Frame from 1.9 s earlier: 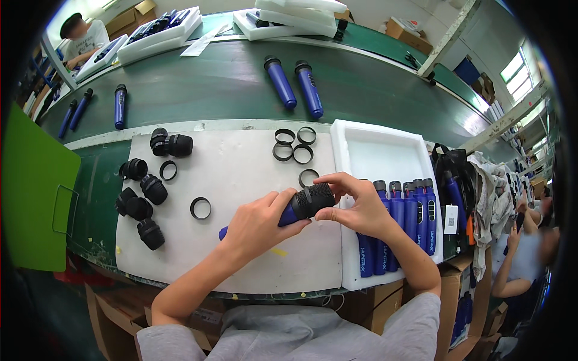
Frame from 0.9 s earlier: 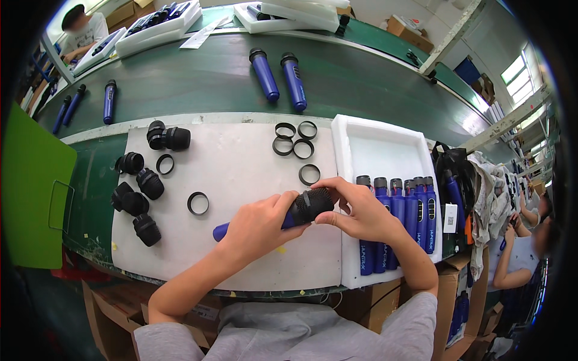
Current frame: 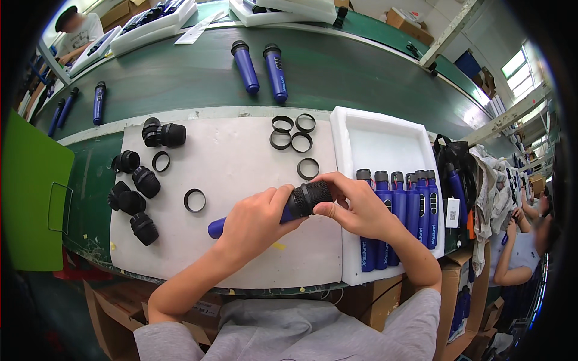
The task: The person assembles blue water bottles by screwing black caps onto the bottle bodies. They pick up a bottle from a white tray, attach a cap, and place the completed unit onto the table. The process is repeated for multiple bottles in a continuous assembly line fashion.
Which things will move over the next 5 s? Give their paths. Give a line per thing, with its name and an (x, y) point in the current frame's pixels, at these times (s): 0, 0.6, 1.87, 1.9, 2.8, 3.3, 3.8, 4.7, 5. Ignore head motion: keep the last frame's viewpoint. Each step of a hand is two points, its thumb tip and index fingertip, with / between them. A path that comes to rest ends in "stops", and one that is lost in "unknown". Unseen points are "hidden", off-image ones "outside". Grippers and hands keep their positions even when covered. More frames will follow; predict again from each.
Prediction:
right hand: (312, 211)/(317, 187) (312, 202)/(327, 199) (321, 199)/(317, 180) (321, 199)/(316, 179) (326, 214)/(321, 188) (326, 210)/(328, 195) (327, 217)/(323, 193) (330, 217)/(322, 191) (324, 212)/(322, 200)

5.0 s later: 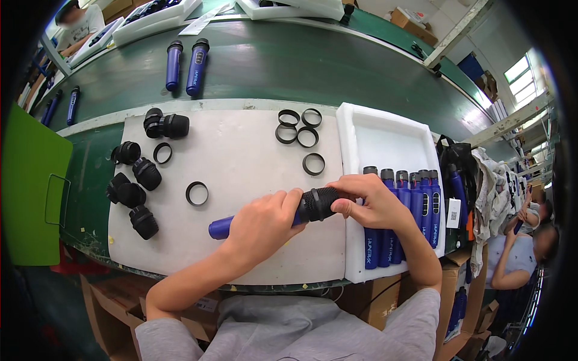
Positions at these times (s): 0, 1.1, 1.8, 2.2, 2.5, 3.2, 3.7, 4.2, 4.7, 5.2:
blue microphone with black mesh head: (278, 214) (280, 216) (296, 217) (286, 220) (296, 215) (324, 237) (329, 242) (330, 248) (338, 257) (335, 257)
left hand: (297, 223)/(296, 196) (298, 226)/(294, 202) (316, 234)/(302, 212) (308, 230)/(298, 205) (309, 236)/(300, 213) (341, 249)/(329, 226) (346, 256)/(329, 249) (348, 259)/(335, 265) (340, 261)/(335, 284) (337, 263)/(334, 274)
right hand: (329, 208)/(327, 195) (327, 218)/(322, 196) (329, 227)/(317, 188) (323, 212)/(321, 200) (334, 209)/(325, 186) (337, 188)/(323, 172) (356, 189)/(344, 170) (361, 190)/(357, 173) (356, 217)/(344, 188) (365, 204)/(350, 177)

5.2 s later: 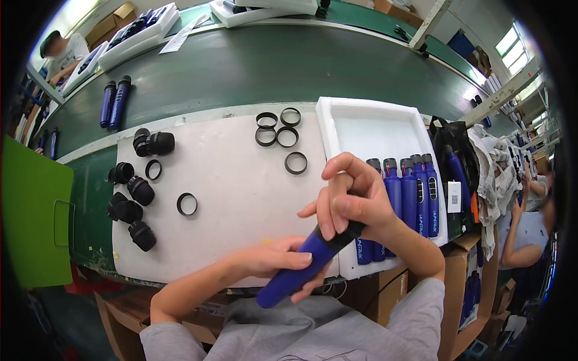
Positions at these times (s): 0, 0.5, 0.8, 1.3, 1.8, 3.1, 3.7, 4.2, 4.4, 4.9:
blue microphone with black mesh head: (312, 256) (312, 246) (312, 239) (312, 245) (317, 257) (315, 256) (311, 242) (285, 207) (270, 197) (297, 131)
left hand: (316, 261)/(320, 273) (317, 259)/(313, 265) (323, 252)/(310, 256) (314, 232)/(322, 256) (322, 276)/(321, 281) (327, 265)/(322, 268) (322, 251)/(320, 248) (299, 213)/(286, 195) (278, 192)/(269, 179) (289, 195)/(280, 178)
right hand: (337, 200)/(319, 173) (322, 189)/(306, 157) (320, 179)/(315, 154) (320, 180)/(313, 160) (313, 211)/(298, 182) (314, 204)/(301, 181) (323, 180)/(311, 171) (313, 178)/(308, 154) (303, 193)/(303, 178) (308, 178)/(325, 158)

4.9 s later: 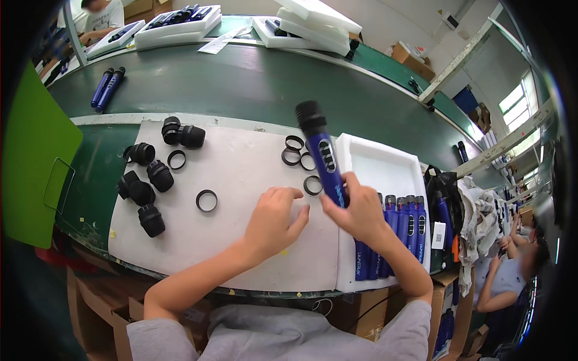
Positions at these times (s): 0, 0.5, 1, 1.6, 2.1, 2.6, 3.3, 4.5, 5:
blue microphone with black mesh head: (323, 157) (338, 87) (263, 82) stops
blue microphone body: (362, 248) (362, 248) (362, 248) (365, 211) (290, 224) (293, 225) (284, 191) (303, 228) (288, 231)
black plastic ring: (313, 185) (313, 185) (313, 185) (313, 185) (313, 185) (333, 156) (282, 174) (322, 220) (311, 222)
black mesh microphone head: (191, 136) (191, 136) (191, 136) (191, 136) (191, 136) (191, 136) (191, 136) (365, 184) (328, 213)
left hand: (304, 211)/(298, 195) (301, 224)/(302, 203) (299, 224)/(302, 204) (318, 228)/(316, 195) (310, 199)/(312, 196) (315, 202)/(308, 202) (306, 195)/(280, 165) (327, 238)/(318, 210) (320, 237)/(306, 214)
right hand: (323, 199)/(339, 185) (329, 102)/(342, 103) (353, 143)/(366, 140) (364, 183)/(371, 172) (321, 178)/(321, 169) (332, 162)/(338, 146) (303, 177)/(287, 145) (384, 168)/(359, 168) (332, 200)/(323, 190)

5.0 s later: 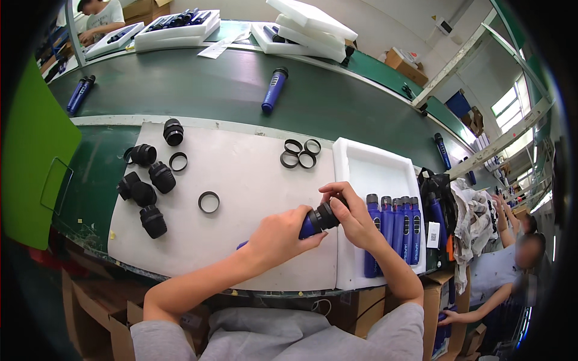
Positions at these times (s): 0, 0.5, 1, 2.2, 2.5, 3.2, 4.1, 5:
blue microphone body: (289, 233) (286, 238) (282, 237) (273, 236) (275, 237) (274, 237) (276, 239) (279, 257)
left hand: (320, 237)/(307, 216) (317, 242)/(309, 216) (316, 243)/(307, 218) (310, 239)/(302, 212) (310, 240)/(304, 214) (310, 239)/(303, 214) (313, 240)/(304, 220) (326, 242)/(313, 248)
right hand: (333, 201)/(323, 193) (327, 215)/(318, 206) (325, 215)/(317, 205) (330, 214)/(334, 213) (329, 218)/(335, 211) (328, 226)/(334, 214) (326, 237)/(327, 211) (331, 245)/(326, 208)

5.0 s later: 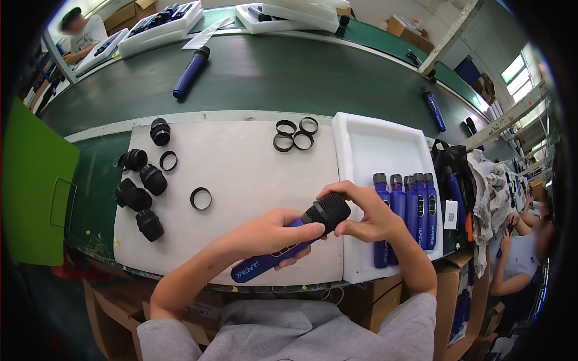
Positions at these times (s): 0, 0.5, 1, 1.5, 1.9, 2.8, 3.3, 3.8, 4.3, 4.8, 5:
blue microphone body: (274, 252) (276, 252) (276, 251) (291, 225) (290, 231) (295, 233) (295, 235) (291, 244) (289, 246) (289, 240) (283, 255)
black mesh microphone head: (331, 211) (332, 211) (331, 212) (327, 203) (332, 218) (331, 218) (330, 219) (334, 229) (335, 239) (334, 226) (337, 238)
left hand: (323, 234)/(312, 238) (321, 228)/(317, 242) (322, 228)/(317, 240) (323, 229)/(306, 211) (323, 243)/(312, 232) (325, 241)/(311, 227) (326, 244)/(314, 230) (332, 254)/(321, 241) (326, 258)/(324, 237) (320, 254)/(308, 236) (319, 267)/(310, 259)
right hand: (329, 236)/(322, 195) (325, 238)/(320, 197) (326, 233)/(321, 195) (318, 222)/(322, 192) (319, 233)/(323, 201) (320, 217)/(322, 206) (324, 208)/(325, 211) (329, 220)/(327, 216) (325, 237)/(326, 222) (326, 220)/(324, 212) (329, 233)/(327, 219)

